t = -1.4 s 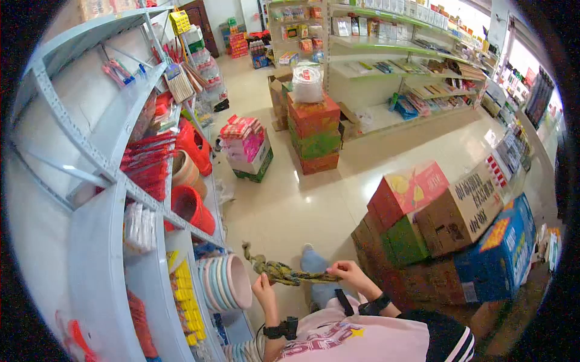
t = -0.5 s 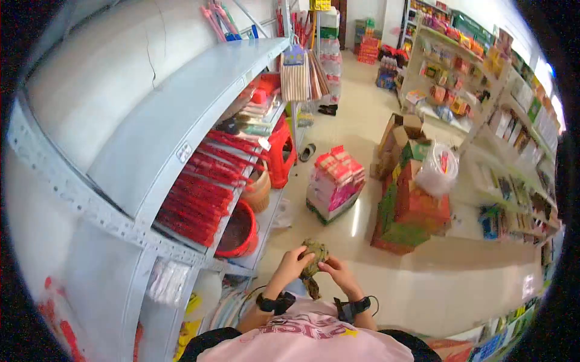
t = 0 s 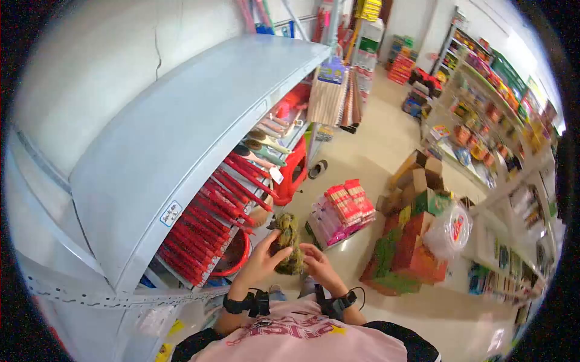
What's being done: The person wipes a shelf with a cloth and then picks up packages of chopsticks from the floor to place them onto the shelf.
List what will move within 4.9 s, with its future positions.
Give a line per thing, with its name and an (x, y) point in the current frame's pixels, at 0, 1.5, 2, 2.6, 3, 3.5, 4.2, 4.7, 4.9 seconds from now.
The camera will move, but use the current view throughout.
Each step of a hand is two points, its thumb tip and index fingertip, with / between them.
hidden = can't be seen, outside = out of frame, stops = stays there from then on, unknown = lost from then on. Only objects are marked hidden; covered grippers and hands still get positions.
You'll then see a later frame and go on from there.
yellow-green patterned cloth: (288, 244) (168, 141) (120, 204) (271, 66) (262, 71) (137, 189) (235, 100) (260, 83) (228, 109)
left hand: (289, 247)/(285, 234) (164, 173)/(152, 167) (115, 237)/(112, 215) (296, 74)/(282, 72) (289, 94)/(264, 85) (171, 242)/(131, 226) (288, 131)/(251, 102) (289, 108)/(264, 93) (245, 139)/(227, 126)
right hand: (303, 256)/(300, 248) (182, 161)/(175, 154) (141, 225)/(127, 216) (297, 69)/(284, 64) (284, 82)/(271, 71) (160, 223)/(143, 197) (266, 101)/(256, 93) (281, 93)/(273, 83) (253, 124)/(240, 112)

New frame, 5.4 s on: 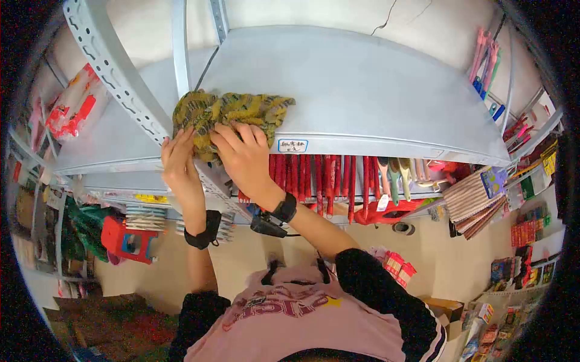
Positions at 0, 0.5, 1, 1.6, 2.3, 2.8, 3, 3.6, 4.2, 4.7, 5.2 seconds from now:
yellow-green patterned cloth: (227, 115) (355, 118) (426, 129) (245, 116) (426, 132) (494, 146) (496, 145) (470, 143) (256, 108) (328, 106) (446, 106)
left hand: (187, 148)/(192, 132) (350, 153)/(355, 136) (414, 164)/(423, 143) (213, 146)/(217, 133) (414, 162)/(414, 142) (497, 174)/(500, 154) (499, 171)/(504, 154) (462, 187)/(465, 155) (239, 155)/(226, 137) (326, 134)/(309, 122) (464, 131)/(443, 121)
right hand: (224, 149)/(216, 134) (386, 151)/(379, 133) (441, 157)/(441, 140) (258, 147)/(250, 123) (431, 159)/(433, 142) (500, 162)/(501, 155) (507, 160)/(507, 154) (472, 161)/(475, 152) (244, 146)/(248, 121) (337, 143)/(334, 136) (454, 121)/(452, 117)

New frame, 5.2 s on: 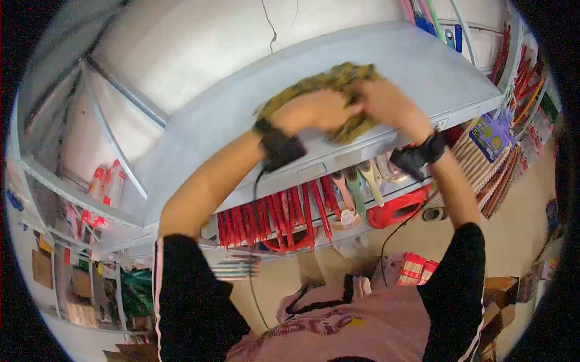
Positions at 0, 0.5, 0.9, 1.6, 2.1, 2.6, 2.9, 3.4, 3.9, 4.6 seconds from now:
yellow-green patterned cloth: (331, 93) (353, 88) (217, 135) (189, 130) (216, 92) (335, 42) (392, 42) (344, 53) (179, 114) (262, 75)
left hand: (361, 111)/(334, 114) (324, 109)/(327, 98) (204, 144)/(209, 140) (183, 132)/(180, 142) (210, 95)/(203, 106) (340, 46)/(328, 45) (408, 47)/(390, 43) (334, 57)/(325, 51) (176, 121)/(173, 122) (240, 92)/(245, 81)
right hand: (361, 100)/(361, 95) (373, 104)/(364, 92) (224, 149)/(235, 145) (196, 121)/(191, 121) (222, 88)/(224, 87) (353, 46)/(345, 44) (417, 51)/(408, 43) (355, 60)/(356, 58) (185, 121)/(191, 118) (274, 69)/(276, 69)

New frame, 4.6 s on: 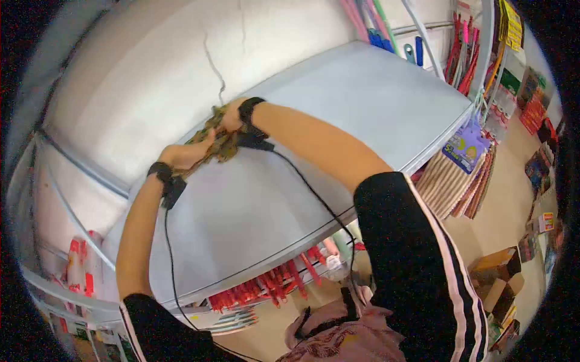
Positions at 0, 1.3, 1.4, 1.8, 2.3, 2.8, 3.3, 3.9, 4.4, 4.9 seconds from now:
yellow-green patterned cloth: (216, 136) (376, 104) (352, 118) (201, 177) (141, 219) (141, 217) (146, 190) (145, 183) (199, 131) (302, 68)
left hand: (196, 157)/(200, 144) (339, 132)/(367, 125) (340, 156)/(343, 141) (193, 208)/(197, 191) (147, 233)/(144, 230) (137, 212)/(138, 230) (131, 191)/(128, 211) (141, 186)/(138, 192) (219, 125)/(210, 125) (322, 71)/(303, 69)
right hand: (228, 130)/(229, 128) (403, 127)/(398, 122) (382, 137)/(369, 128) (223, 183)/(212, 171) (150, 229)/(145, 221) (139, 217)/(146, 210) (149, 186)/(154, 181) (154, 173)/(149, 171) (224, 123)/(213, 116) (334, 68)/(323, 61)

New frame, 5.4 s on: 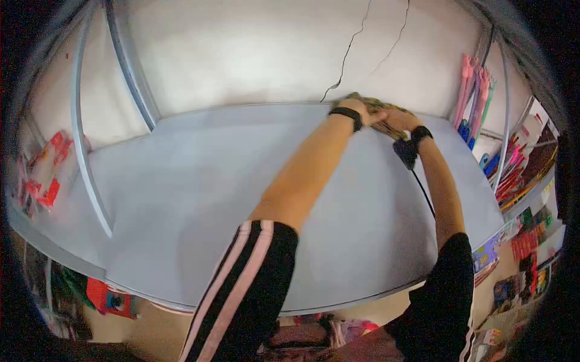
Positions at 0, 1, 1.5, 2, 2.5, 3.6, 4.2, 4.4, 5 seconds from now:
yellow-green patterned cloth: (381, 115) (285, 112) (414, 120) (433, 123) (414, 131) (186, 149) (175, 98) (141, 45) (108, 30)
left hand: (388, 118)/(362, 105) (298, 115)/(280, 108) (424, 128)/(408, 115) (449, 132)/(429, 118) (430, 155)/(407, 129) (179, 161)/(168, 149) (157, 88)/(153, 87) (122, 45)/(115, 41) (114, 18)/(113, 13)
right hand: (382, 117)/(377, 113) (311, 110)/(299, 107) (422, 121)/(412, 110) (440, 127)/(436, 120) (423, 147)/(415, 133) (194, 144)/(192, 140) (172, 73)/(169, 69) (154, 22)/(155, 19) (125, 7)/(130, 1)

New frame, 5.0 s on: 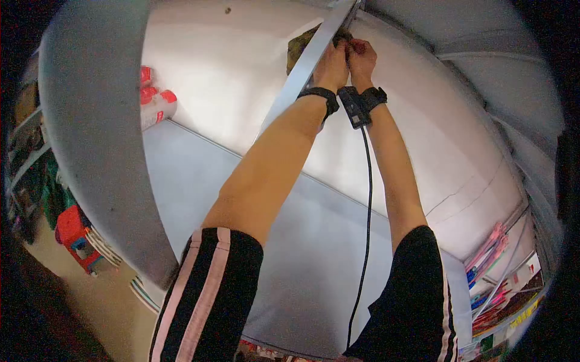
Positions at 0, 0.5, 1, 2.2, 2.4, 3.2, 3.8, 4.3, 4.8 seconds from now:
yellow-green patterned cloth: (317, 47) (320, 76) (294, 118) (273, 174) (276, 175) (340, 214) (289, 161) (285, 169) (323, 209)
left hand: (344, 51)/(340, 41) (327, 84)/(331, 66) (304, 130)/(307, 118) (286, 188)/(284, 185) (288, 189)/(286, 188) (339, 244)/(349, 229) (294, 188)/(289, 173) (279, 189)/(275, 188) (298, 237)/(302, 232)
right hand: (345, 43)/(350, 42) (336, 72)/(339, 69) (312, 117)/(315, 112) (299, 168)/(297, 164) (300, 179)/(299, 175) (371, 201)/(371, 198) (295, 144)/(297, 142) (295, 160)/(293, 155) (336, 208)/(332, 206)

